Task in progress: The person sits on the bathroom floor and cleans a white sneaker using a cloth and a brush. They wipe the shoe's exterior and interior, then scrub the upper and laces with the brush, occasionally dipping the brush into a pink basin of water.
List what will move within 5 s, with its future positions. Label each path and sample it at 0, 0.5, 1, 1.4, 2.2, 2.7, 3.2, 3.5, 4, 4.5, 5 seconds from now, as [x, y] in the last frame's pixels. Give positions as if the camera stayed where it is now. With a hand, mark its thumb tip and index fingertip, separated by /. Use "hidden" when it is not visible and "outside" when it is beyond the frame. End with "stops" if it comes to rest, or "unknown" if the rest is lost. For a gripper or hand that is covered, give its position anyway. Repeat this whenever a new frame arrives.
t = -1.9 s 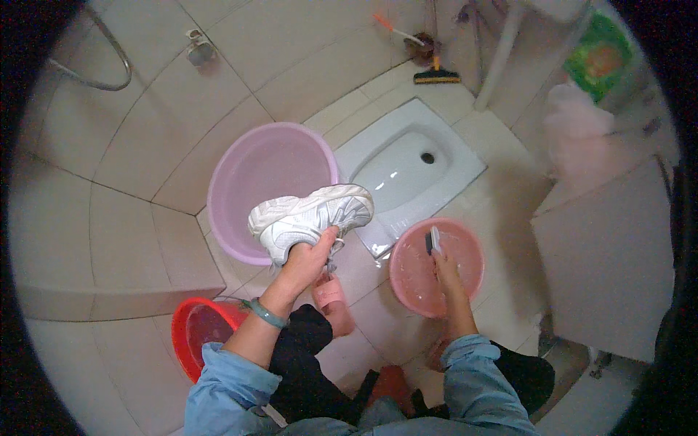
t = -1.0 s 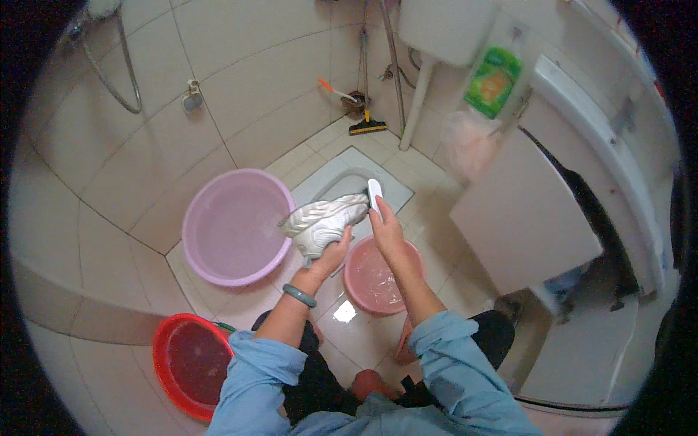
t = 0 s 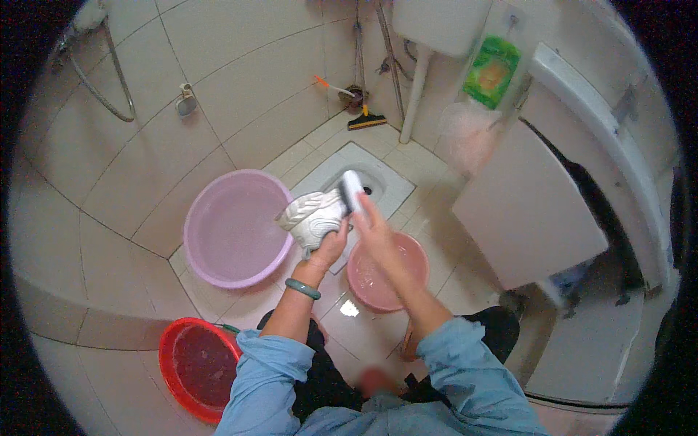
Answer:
white sneaker: [315, 217] [324, 205] [325, 203] [298, 189] [287, 189] [286, 195] [299, 195] [298, 200] [304, 197] [289, 198] [300, 193]
white scrub brush with dark bristles: [351, 193] [387, 198] [383, 174] [385, 186] [363, 181] [313, 178] [380, 267] [389, 286] [400, 255] [350, 165] [360, 180]
left hand: [347, 221]/[345, 207] [343, 212]/[343, 202] [320, 202]/[324, 194] [293, 190]/[297, 181] [297, 191]/[300, 183] [300, 190]/[304, 182] [301, 197]/[302, 189] [293, 205]/[296, 201] [301, 199]/[304, 192] [305, 198]/[307, 187] [301, 195]/[309, 188]
right hand: [358, 215]/[362, 196] [389, 208]/[394, 194] [390, 202]/[389, 183] [381, 213]/[389, 194] [357, 202]/[367, 186] [326, 190]/[336, 171] [376, 274]/[384, 268] [384, 286]/[393, 290] [398, 263]/[405, 254] [342, 184]/[353, 166] [357, 192]/[364, 177]

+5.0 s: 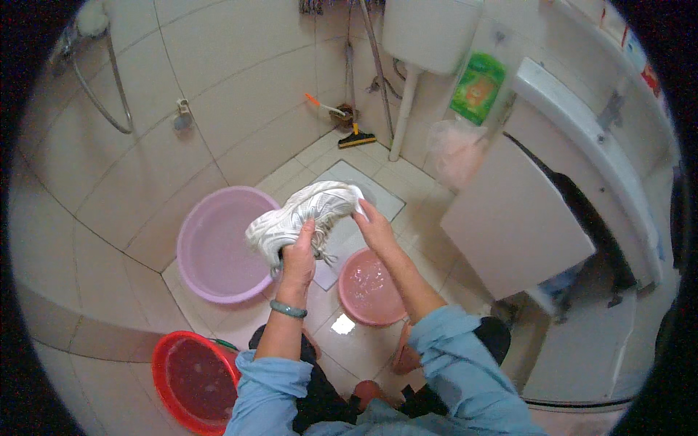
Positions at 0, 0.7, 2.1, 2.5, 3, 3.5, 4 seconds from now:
white sneaker: [304, 218] [333, 222] [316, 214] [288, 247] [298, 244] [315, 239] [310, 229]
white scrub brush with dark bristles: [358, 203] [366, 217] [372, 266] [378, 296] [375, 266] [353, 209] [362, 270]
left hand: [307, 221]/[312, 213] [309, 222]/[322, 215] [295, 229]/[306, 215] [262, 249]/[273, 240] [273, 244]/[287, 237] [290, 237]/[302, 230] [288, 231]/[300, 222]
right hand: [356, 214]/[361, 199] [366, 241]/[374, 217] [374, 279]/[381, 263] [372, 302]/[381, 299] [376, 280]/[374, 279] [355, 234]/[363, 214] [359, 291]/[364, 275]

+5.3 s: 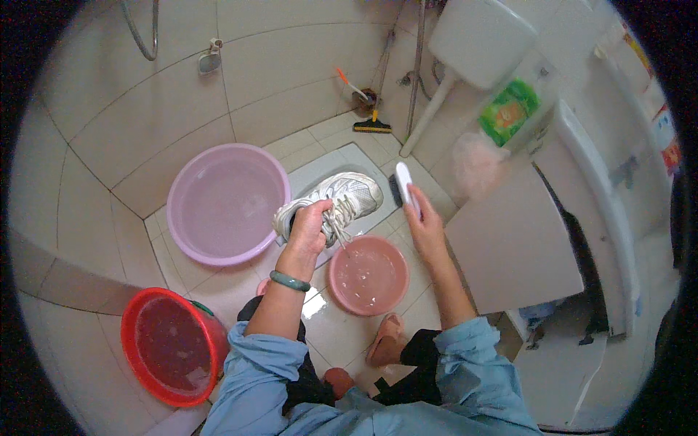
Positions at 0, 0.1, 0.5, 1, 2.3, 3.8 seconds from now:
white sneaker: [332, 205] [332, 205] [340, 210] [346, 212] [293, 196] [276, 171]
white scrub brush with dark bristles: [404, 186] [391, 200] [418, 187] [411, 178] [364, 278] [386, 257]
left hand: [328, 200]/[335, 199] [331, 201]/[338, 201] [337, 207]/[344, 207] [340, 211]/[345, 208] [278, 199]/[283, 189] [267, 173]/[272, 164]
right hand: [404, 204]/[408, 186] [395, 218]/[398, 200] [416, 206]/[419, 191] [410, 197]/[413, 180] [357, 284]/[368, 275] [384, 269]/[391, 254]

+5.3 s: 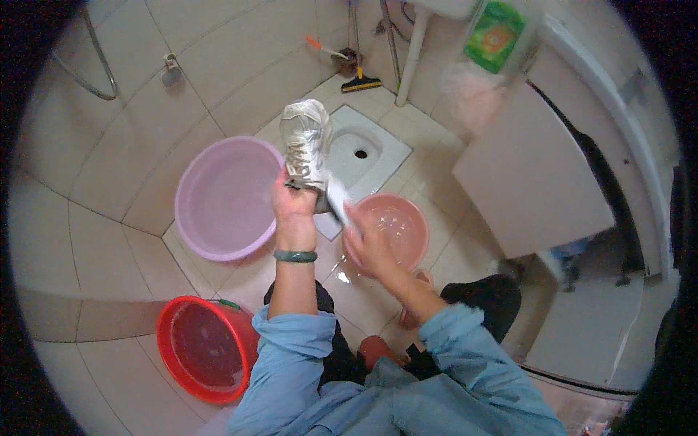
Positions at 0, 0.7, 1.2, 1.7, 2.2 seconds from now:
white sneaker: [306, 149] [319, 151] [325, 152] [320, 144] [313, 158]
white scrub brush with dark bristles: [338, 205] [353, 226] [367, 216] [367, 190] [360, 202]
left hand: [288, 163]/[298, 147] [285, 157]/[303, 142] [272, 157]/[314, 142] [323, 193]/[327, 160] [317, 172]/[314, 152]
right hand: [349, 236]/[354, 211] [356, 197]/[345, 202] [362, 186]/[351, 195] [364, 180]/[353, 189] [354, 190]/[348, 196]

